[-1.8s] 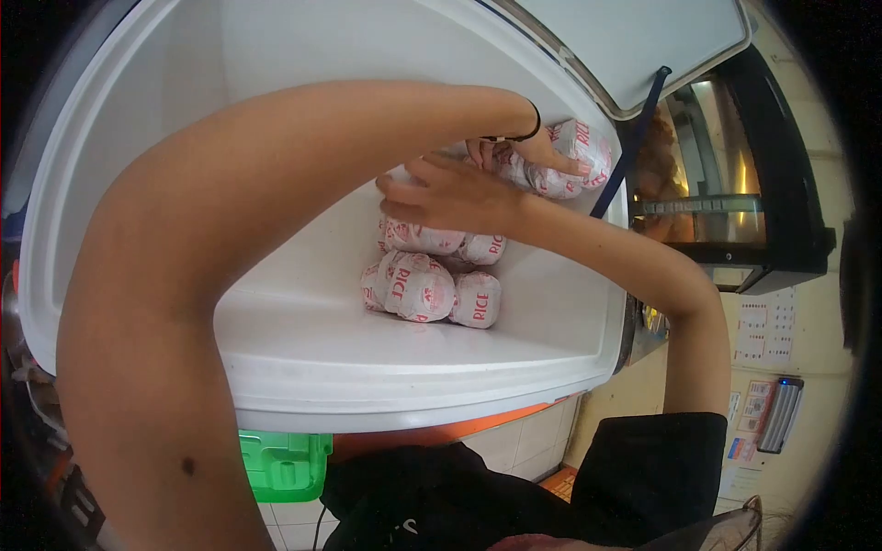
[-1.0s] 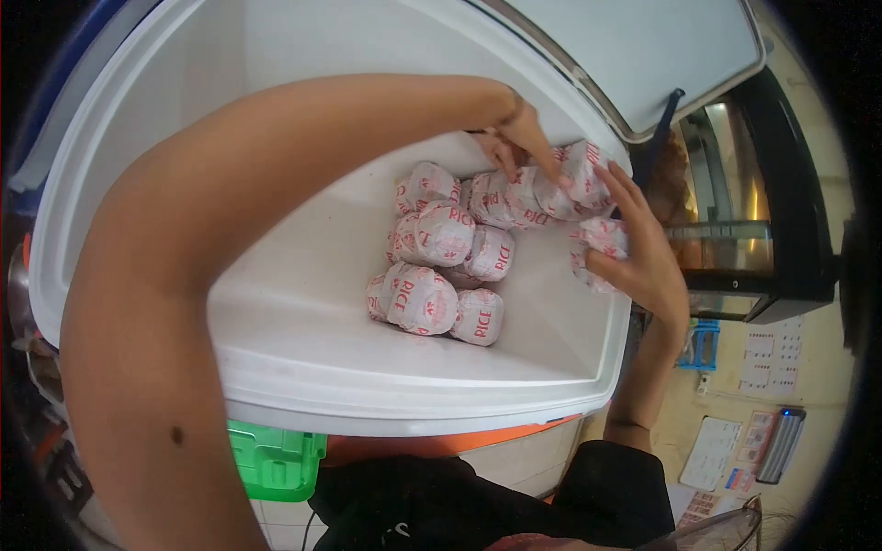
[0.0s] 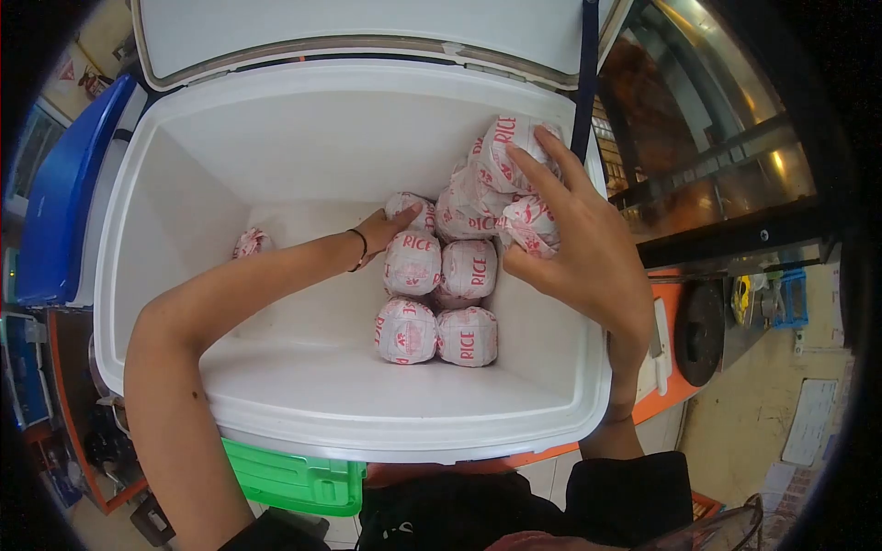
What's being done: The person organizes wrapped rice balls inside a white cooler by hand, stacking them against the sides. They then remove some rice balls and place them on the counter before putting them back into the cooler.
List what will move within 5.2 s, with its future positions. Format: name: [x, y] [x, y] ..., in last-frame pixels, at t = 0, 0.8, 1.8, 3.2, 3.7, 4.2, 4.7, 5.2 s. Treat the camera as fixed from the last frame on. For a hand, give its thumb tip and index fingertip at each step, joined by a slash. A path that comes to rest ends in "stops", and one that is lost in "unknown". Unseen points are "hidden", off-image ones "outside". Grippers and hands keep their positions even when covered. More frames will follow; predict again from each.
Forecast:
wrapped rice ball: [529, 225] [369, 207] [415, 209] stops
wrapped rice ball: [252, 245] [252, 245] [252, 245] [254, 251] [266, 243] [367, 235] [416, 319] [411, 335]
left hand: [423, 202]/[417, 215] [395, 207]/[391, 207] [424, 214]/[393, 197] [289, 248]/[286, 230] [285, 229]/[282, 218] [313, 148]/[370, 157] [263, 278]/[266, 224] [272, 312]/[282, 271]
right hand: [527, 247]/[520, 150] [377, 224]/[354, 205] [494, 196]/[491, 129] [525, 199]/[495, 145] [526, 191]/[498, 143] [397, 251]/[354, 201] [427, 337]/[381, 303] [422, 338]/[362, 303]

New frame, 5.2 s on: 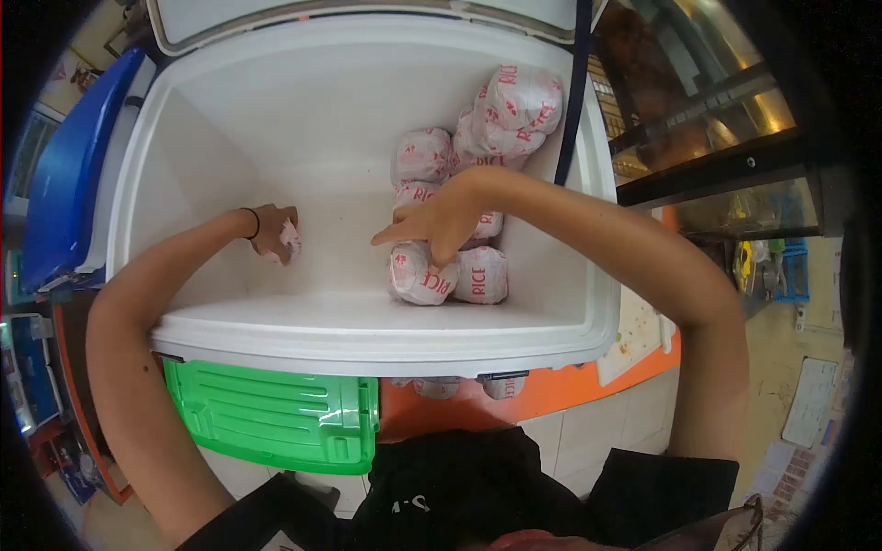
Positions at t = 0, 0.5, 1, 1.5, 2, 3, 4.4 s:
wrapped rice ball: [423, 273] [429, 259] [428, 259] [428, 259] [428, 259] [427, 272] [432, 251]
wrapped rice ball: [284, 237] [389, 145] [397, 131] [400, 195] [410, 198] [411, 216] [465, 207]
left hand: [284, 263]/[292, 225] [372, 113]/[378, 148] [383, 110]/[407, 146] [409, 216]/[379, 248] [416, 242]/[398, 199] [418, 293]/[402, 241] [439, 156]/[396, 150]
right hand: [435, 271]/[375, 243] [442, 260]/[386, 228] [423, 162]/[404, 112] [425, 190]/[402, 168] [431, 165]/[402, 152] [425, 218]/[408, 202] [538, 396]/[583, 350]

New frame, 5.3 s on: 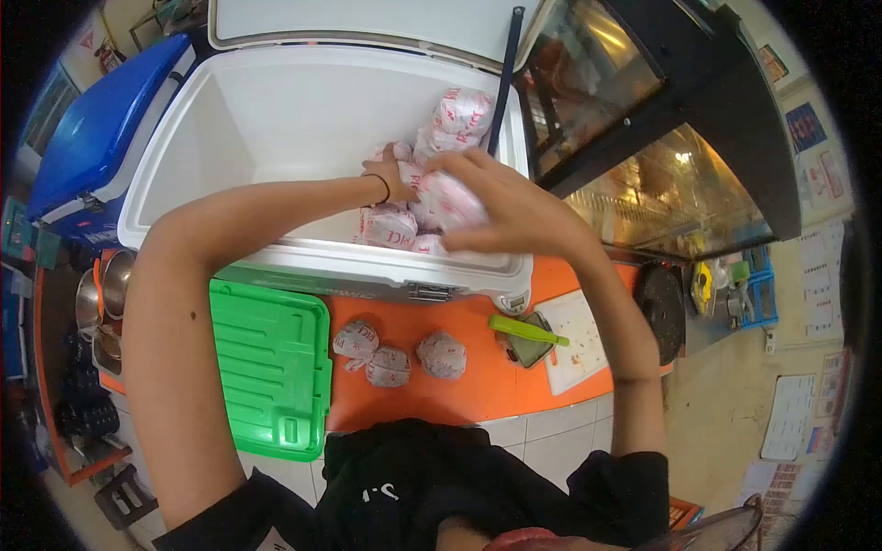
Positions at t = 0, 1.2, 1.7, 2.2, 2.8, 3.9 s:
wrapped rice ball: [401, 179] [394, 167] [393, 163] [390, 148] [389, 143] [394, 153]
wrapped rice ball: [452, 201] [422, 199] [429, 196] stops
left hand: [423, 199]/[384, 138] [386, 194]/[394, 140] [387, 187]/[393, 139] [397, 161]/[382, 126] [395, 144]/[385, 121] [384, 136]/[375, 151]
right hand: [455, 236]/[443, 168] [439, 211]/[447, 195] [460, 141]/[424, 111] [464, 144]/[430, 119] [417, 132]/[398, 96] [418, 127]/[400, 93]

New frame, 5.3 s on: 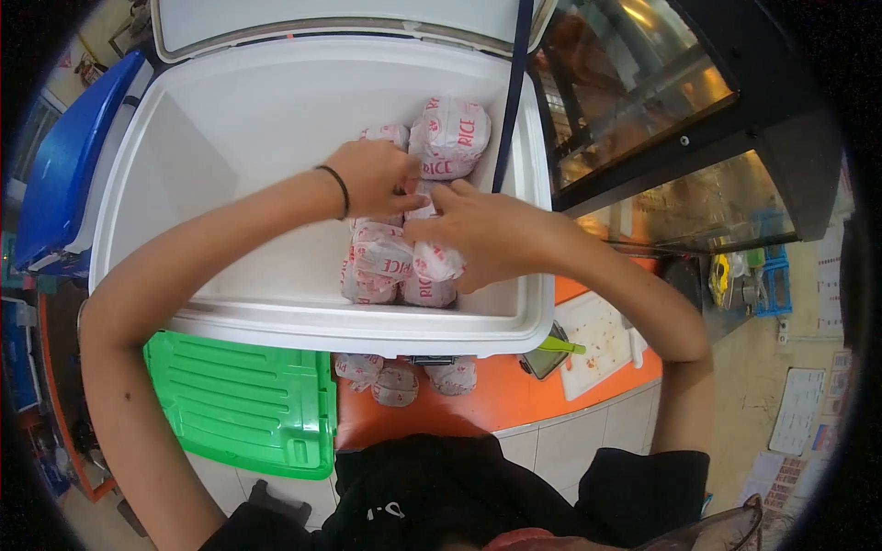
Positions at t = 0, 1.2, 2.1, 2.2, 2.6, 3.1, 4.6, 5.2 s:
wrapped rice ball: [449, 134] [437, 137] [381, 206] stops
wrapped rice ball: [451, 375] [451, 375] [451, 375] [451, 375] [448, 372] [493, 187] [450, 135] [450, 135]
wrapped rice ball: [394, 384] [394, 384] [394, 384] [394, 384] [394, 384] [393, 376] [443, 215] [438, 199]
wrapped rice ball: hidden hidden hidden hidden hidden [448, 366] [516, 402] [419, 274]
left hand: [419, 205]/[413, 172] [364, 216]/[355, 192] [376, 209]/[341, 213] [374, 203]/[340, 199] [370, 469]/[392, 431] [412, 384]/[419, 367] [422, 250]/[435, 180] [378, 383]/[377, 348]
right hand: [470, 274]/[422, 239] [465, 157]/[420, 121] [472, 464]/[473, 447] [451, 422]/[437, 393] [443, 389]/[446, 356] [493, 251]/[454, 119] [538, 418]/[506, 376] [447, 286]/[381, 270]

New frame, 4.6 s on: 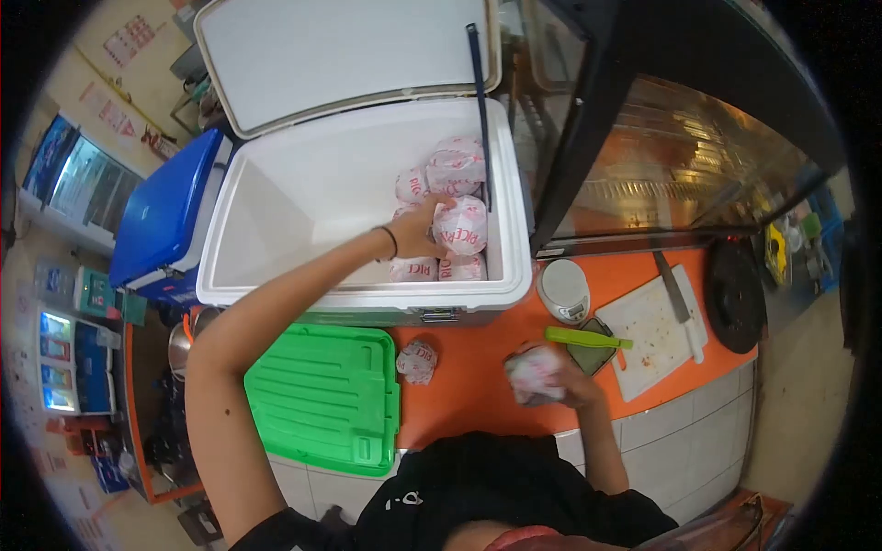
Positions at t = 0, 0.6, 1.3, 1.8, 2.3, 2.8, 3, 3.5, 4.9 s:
wrapped rice ball: [456, 165] [456, 165] [456, 165] [456, 165] [456, 165] [456, 165] [456, 165] [442, 172] [419, 165]
wrapped rice ball: [535, 373] [436, 263] [459, 269] stops
wrapped rice ball: [416, 361] [418, 357] [408, 388] [357, 182] [400, 268] [415, 273] [415, 273] [416, 252] [430, 215]
left hand: [444, 251]/[447, 199] [432, 379]/[430, 347] [410, 411]/[414, 362] [361, 211]/[326, 136] [364, 285]/[379, 286] [376, 270]/[376, 279] [376, 263]/[368, 277] [384, 206]/[381, 219] [407, 222]/[409, 240]
right hand: [547, 379]/[521, 347] [451, 266]/[405, 261] [479, 249]/[419, 255] [327, 177]/[337, 182] [395, 251]/[384, 258] [399, 256]/[395, 245] [403, 265]/[393, 240] [450, 176]/[419, 159] [436, 236]/[412, 202]

